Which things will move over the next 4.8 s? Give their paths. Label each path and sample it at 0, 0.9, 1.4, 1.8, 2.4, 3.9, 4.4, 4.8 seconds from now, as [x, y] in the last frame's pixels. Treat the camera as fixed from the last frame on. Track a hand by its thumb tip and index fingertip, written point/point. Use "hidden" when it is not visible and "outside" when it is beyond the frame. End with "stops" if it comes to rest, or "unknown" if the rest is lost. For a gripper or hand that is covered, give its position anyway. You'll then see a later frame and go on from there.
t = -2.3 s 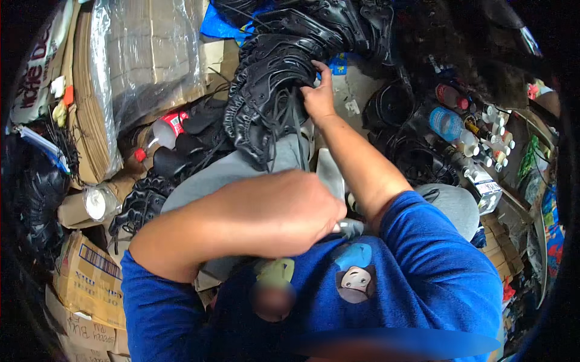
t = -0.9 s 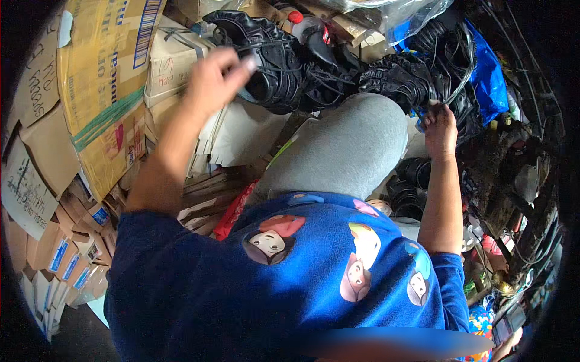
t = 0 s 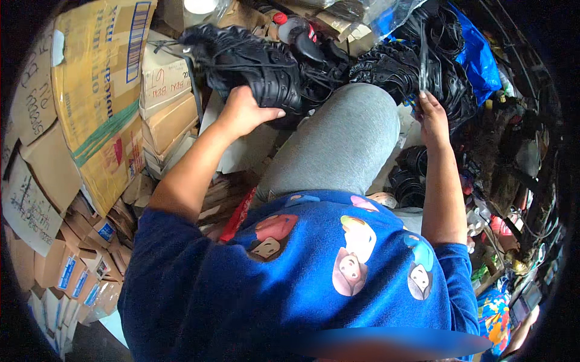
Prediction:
stack of black laced shoe uppers: [249, 71] [396, 45] [405, 95] [404, 114] [395, 103] [395, 103] [397, 104] [407, 97]
left hand: [280, 114]/[277, 97] [440, 97]/[434, 78] [403, 110]/[419, 107] [427, 138]/[436, 128] [410, 117]/[418, 113] [408, 112]/[414, 105] [421, 124]/[425, 119] [429, 120]/[436, 108]
right hand: [422, 92]/[415, 87] [434, 104]/[433, 98] [423, 113]/[422, 100] [417, 124]/[415, 104] [417, 116]/[410, 105] [418, 128]/[414, 124] [420, 127]/[424, 104] [441, 123]/[450, 108]

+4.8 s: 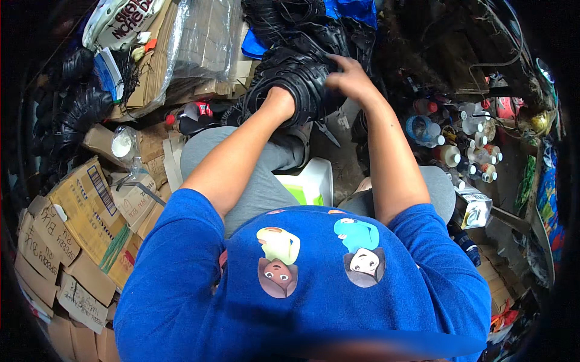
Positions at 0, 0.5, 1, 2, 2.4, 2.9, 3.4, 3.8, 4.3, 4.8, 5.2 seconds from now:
stack of black laced shoe uppers: [290, 89] [282, 81] [296, 92] [316, 128] [297, 126] [322, 126] [304, 128] [315, 124] [319, 131] [320, 130] [323, 134]
long curved row of nested black shoe uppers: [308, 43] [308, 43] [308, 43] [308, 43] [308, 43] [308, 43] [308, 43] [308, 43] [308, 43] [254, 66] [260, 68]
left hand: [322, 88]/[320, 72] [300, 98]/[293, 94] [313, 81]/[310, 87] [345, 142]/[343, 141] [326, 142]/[324, 141] [325, 164]/[325, 158] [324, 158]/[324, 154] [321, 152]/[322, 149] [325, 161]/[326, 159] [329, 165]/[331, 164] [339, 159]/[346, 155]
right hand: [326, 80]/[330, 57] [303, 104]/[313, 61] [325, 92]/[335, 65] [328, 126]/[295, 112] [305, 111]/[285, 99] [330, 110]/[321, 98] [310, 99]/[300, 90] [331, 110]/[316, 103] [296, 107]/[301, 83] [275, 95]/[280, 76] [280, 102]/[286, 76]

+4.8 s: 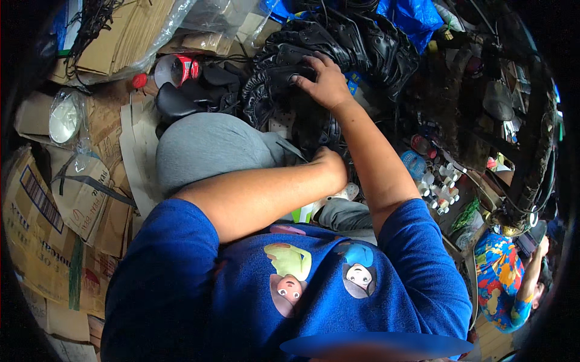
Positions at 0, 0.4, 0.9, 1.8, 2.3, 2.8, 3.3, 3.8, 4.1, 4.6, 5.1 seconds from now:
stack of black laced shoe uppers: [315, 125] [315, 129] [319, 126] [320, 128] [314, 128] [315, 118] [328, 139] stops
stack of black shoe uppers: hidden hidden hidden hidden [406, 204] [406, 204] [406, 204] [406, 204] [395, 200] [396, 192] [410, 229]
long curved row of nested black shoe uppers: [308, 50] [303, 49] [313, 43] [333, 39] [342, 45] [330, 43] stops
left hand: [331, 181]/[329, 177] [341, 177]/[345, 171] [344, 176]/[343, 171] [335, 177]/[330, 177] [328, 180]/[322, 179] [361, 161]/[357, 160] [371, 109]/[369, 105] [368, 127]/[369, 126] [376, 136]/[375, 129] [376, 135]/[372, 127] [357, 115]/[358, 112]
right hand: [295, 81]/[306, 57] [294, 88]/[311, 58] [309, 68]/[331, 49] [345, 64]/[363, 54] [360, 75]/[391, 74] [379, 98]/[388, 91] [403, 162]/[399, 154] [371, 193]/[371, 192] [351, 172]/[367, 173] [344, 167]/[357, 171] [359, 213]/[368, 208]

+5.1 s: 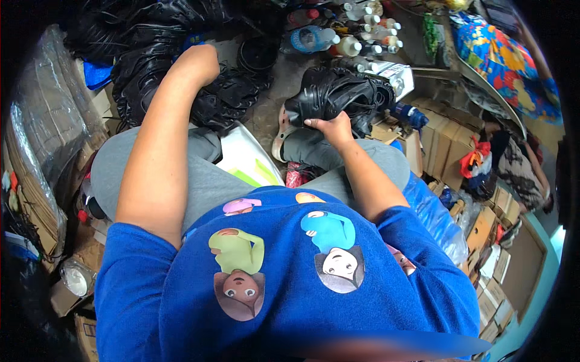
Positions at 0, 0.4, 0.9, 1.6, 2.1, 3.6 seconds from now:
stack of black shoe uppers: [337, 98] [339, 127] [354, 175] [284, 116] [223, 85] [211, 71]
left hand: [207, 66]/[209, 62] [213, 61]/[207, 50] [198, 69]/[196, 62] [204, 48]/[202, 41] [217, 44]/[229, 41] [212, 66]/[214, 69]
right hand: [309, 123]/[314, 111] [314, 149]/[322, 125] [369, 151]/[372, 127] [301, 74]/[304, 77] [261, 43]/[255, 56] [225, 65]/[216, 61]

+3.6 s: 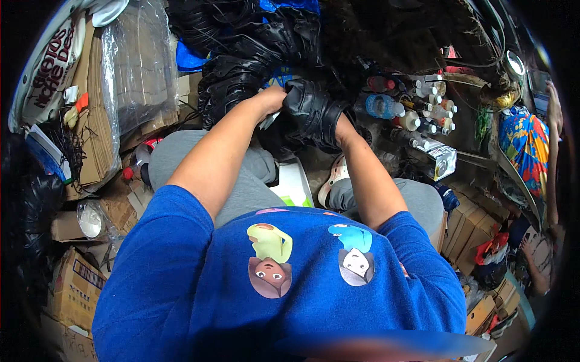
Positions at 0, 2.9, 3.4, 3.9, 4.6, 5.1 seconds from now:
stack of black laced shoe uppers: [275, 136] [275, 136] hidden hidden hidden [263, 116]
stack of black shoe uppers: [313, 113] [320, 115] [324, 124] [318, 122] [309, 115] [331, 113]
left hand: [299, 102]/[298, 105] [299, 78]/[298, 80] [337, 114]/[321, 86] [316, 107]/[313, 90] [318, 87]/[318, 82] [295, 129]/[305, 115]

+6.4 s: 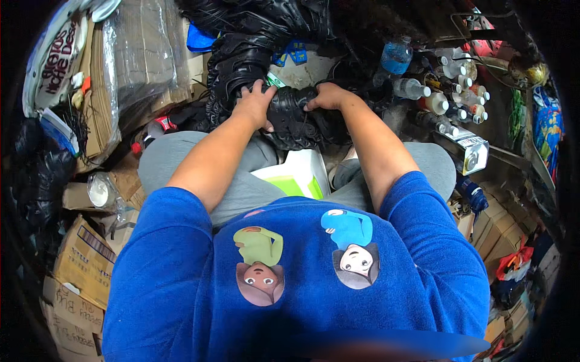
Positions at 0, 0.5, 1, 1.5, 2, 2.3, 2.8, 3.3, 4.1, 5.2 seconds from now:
stack of black laced shoe uppers: [267, 110] [264, 98] stops
stack of black shoe uppers: [313, 118] [314, 123] [324, 123] [323, 125] [338, 116] [338, 116] [338, 116] [338, 116] [338, 116] [342, 126]
plastic water bottle with blue label: [395, 56] [395, 56] [395, 56] [395, 56] [404, 61] [409, 79] [410, 134] [409, 136] hidden [408, 135]
small stack of black shoe uppers: hidden hidden [352, 77] [352, 77] [352, 77] [352, 77] [352, 77] [352, 77] [352, 77] [371, 74]
left hand: [265, 128]/[276, 86] [301, 120]/[302, 89] [310, 118]/[310, 99] [322, 97]/[313, 90] [319, 92]/[313, 100] [318, 93]/[308, 92] [329, 82]/[322, 78] [313, 87]/[311, 80] [300, 89]/[303, 84] [313, 121]/[314, 121]
right hand: [305, 112]/[316, 99] [303, 107]/[306, 106] [325, 104]/[324, 105] [314, 81]/[310, 79] [403, 46]/[422, 49] [411, 78]/[423, 67] [428, 145]/[431, 125] [426, 144]/[431, 127] [380, 88]/[388, 85] [388, 72]/[387, 76]

